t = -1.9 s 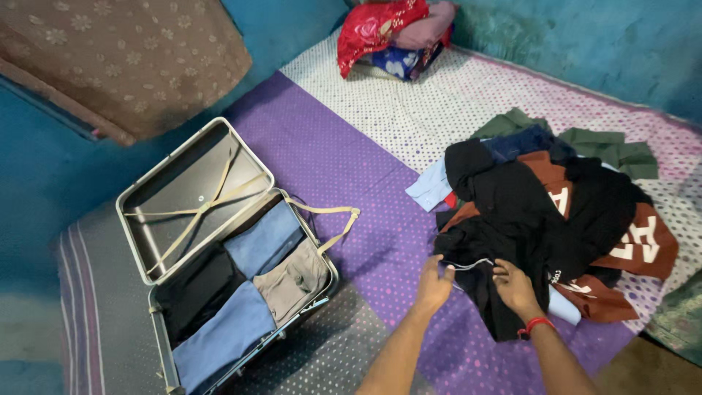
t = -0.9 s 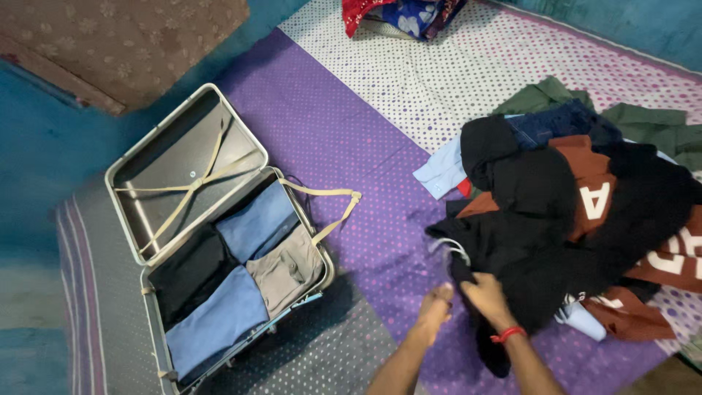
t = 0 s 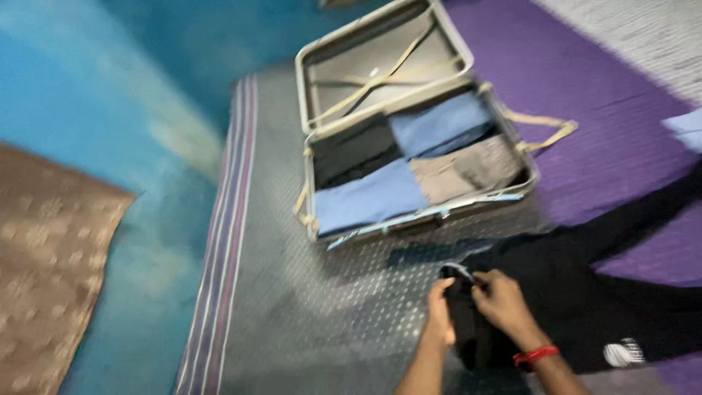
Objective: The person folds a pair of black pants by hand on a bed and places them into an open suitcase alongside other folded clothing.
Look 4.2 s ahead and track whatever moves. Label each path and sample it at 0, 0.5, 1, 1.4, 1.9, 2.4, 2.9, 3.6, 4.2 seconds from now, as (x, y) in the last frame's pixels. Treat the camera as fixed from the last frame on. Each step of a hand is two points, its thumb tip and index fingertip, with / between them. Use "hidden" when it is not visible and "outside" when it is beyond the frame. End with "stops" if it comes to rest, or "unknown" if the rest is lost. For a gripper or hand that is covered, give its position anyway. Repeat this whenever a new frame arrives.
black drawstring pants: (565, 291) (493, 312) (483, 337) (490, 344) (471, 332) (384, 332) (382, 312) (372, 306) (349, 311)
left hand: (452, 281)/(472, 285) (385, 291)/(404, 288) (368, 324)/(383, 331) (407, 345)/(402, 336) (403, 372)/(398, 361) (318, 383)/(311, 347) (308, 389)/(298, 387) outside/(295, 393) outside/(254, 386)
right hand: (475, 285)/(477, 269) (406, 304)/(401, 287) (371, 336)/(367, 320) (391, 323)/(389, 305) (377, 287)/(378, 284) (308, 241)/(306, 237) (317, 304)/(315, 290) (298, 289)/(304, 271) (284, 298)/(273, 281)

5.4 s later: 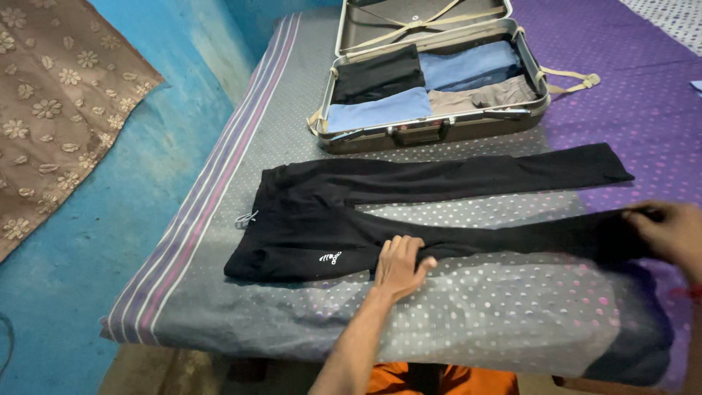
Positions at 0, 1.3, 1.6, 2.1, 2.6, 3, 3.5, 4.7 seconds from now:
black drawstring pants: (384, 225) (394, 223) (395, 229) (404, 230) (411, 223) (414, 221) (422, 217) (410, 207)
left hand: (432, 262)/(420, 246) (455, 257)/(459, 225) (454, 250)/(466, 227) (481, 243)/(477, 244) (496, 215)/(489, 205) (505, 220)/(509, 214) (535, 216)/(535, 203) (351, 270)/(352, 267)
right hand: (633, 217)/(631, 210) (626, 187)/(629, 198) (665, 168)/(662, 166) (693, 220)/(695, 229) outside outside (693, 245)/outside (407, 204)/(404, 200)

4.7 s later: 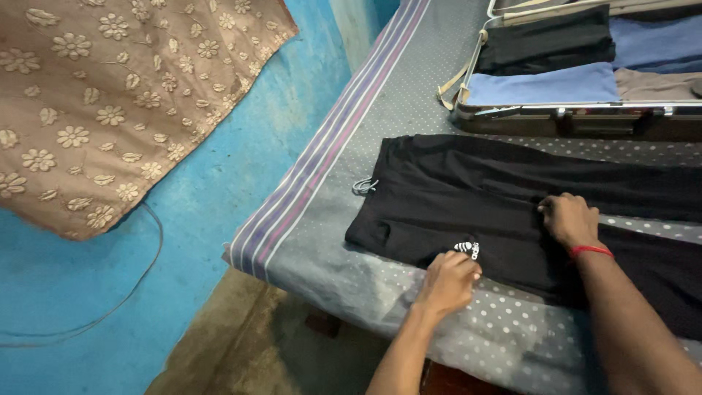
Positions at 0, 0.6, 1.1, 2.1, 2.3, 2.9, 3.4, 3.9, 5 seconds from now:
black drawstring pants: (559, 219) (541, 217) (541, 219) (563, 240) (557, 237) (558, 235) (575, 242) (569, 239) (568, 237)
left hand: (474, 277)/(476, 274) (465, 290)/(459, 279) (468, 287)/(462, 283) (652, 345)/(668, 305) (648, 342)/(663, 312) outside outside outside (689, 331)/(686, 271)
right hand: (545, 212)/(541, 207) (531, 207)/(536, 206) (532, 210)/(537, 206) outside outside outside outside outside outside

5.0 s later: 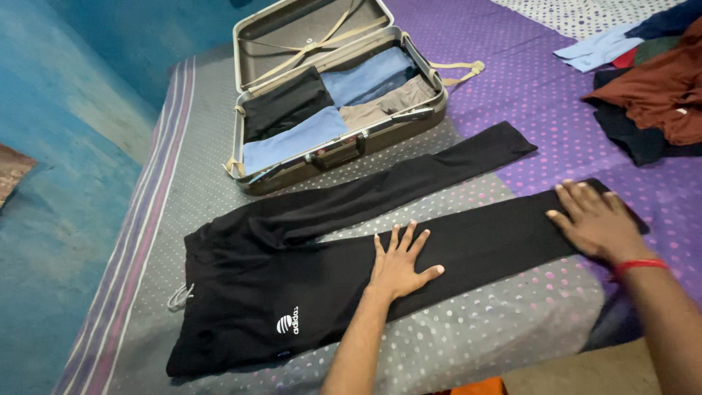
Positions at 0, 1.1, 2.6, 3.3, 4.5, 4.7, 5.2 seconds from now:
black drawstring pants: (356, 244) (371, 238) (382, 238) (379, 233) (366, 233) (374, 241) (373, 246)
left hand: (442, 272)/(425, 230) (345, 262)/(339, 250) (391, 220)/(387, 213) (372, 214)/(365, 204) (325, 219)/(314, 204) (331, 225)/(318, 206) (376, 200)/(364, 180)
right hand: (546, 214)/(556, 185) (445, 218)/(449, 202) (547, 137)/(554, 124) (494, 121)/(497, 108) (326, 215)/(322, 197) (363, 209)/(365, 185) (382, 190)/(386, 165)

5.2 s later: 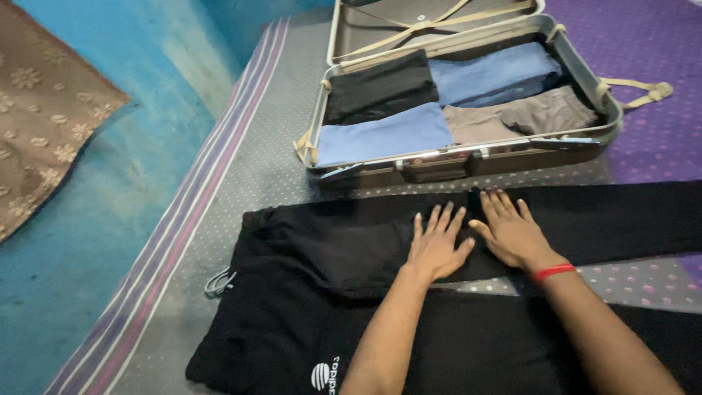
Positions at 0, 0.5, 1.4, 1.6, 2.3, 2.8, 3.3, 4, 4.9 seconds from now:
black drawstring pants: (450, 294) (466, 296) (468, 291) (469, 293) (456, 293) (452, 290) (465, 282) (439, 287) (447, 282)
left hand: (471, 240)/(458, 206) (516, 232)/(493, 201) (609, 238)/(599, 199) (609, 236)/(598, 198) (449, 234)/(436, 206) (422, 229)/(413, 207) (400, 231)/(393, 210) (350, 272)/(352, 262) (365, 305)/(351, 275)
right hand: (478, 224)/(492, 192) (602, 212)/(625, 182) (641, 198)/(652, 171) (638, 207)/(650, 181) (651, 200)/(672, 171) (531, 210)/(544, 183) (534, 210)/(538, 185) (411, 315)/(402, 296) (456, 318)/(473, 281)

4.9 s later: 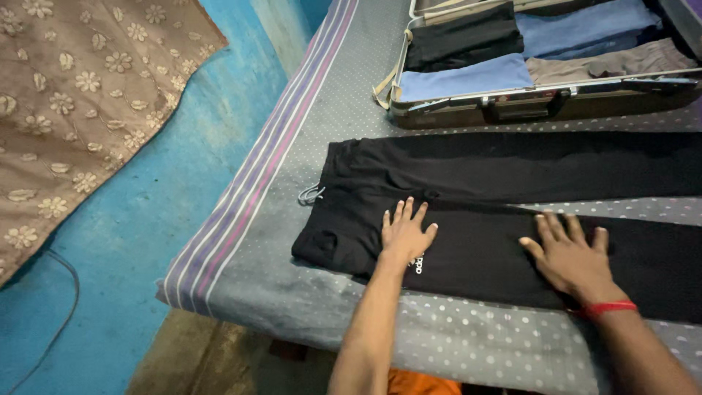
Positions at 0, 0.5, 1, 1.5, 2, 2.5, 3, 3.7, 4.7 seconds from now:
black drawstring pants: (516, 214) (520, 219) (510, 219) (500, 222) (511, 225) (513, 220) (506, 218) (518, 217) (529, 181)
left hand: (434, 228)/(421, 204) (473, 242)/(470, 220) (530, 259)/(521, 228) (585, 285)/(572, 238) (667, 324)/(656, 262) (661, 286)/(655, 271) (665, 309)/(654, 309) (647, 217)/(630, 225) (620, 134)/(605, 134)
right hand: (521, 245)/(540, 218) (572, 254)/(598, 223) (592, 277)/(626, 233) (637, 278)/(652, 241) (695, 292)/(700, 254) outside outside outside outside

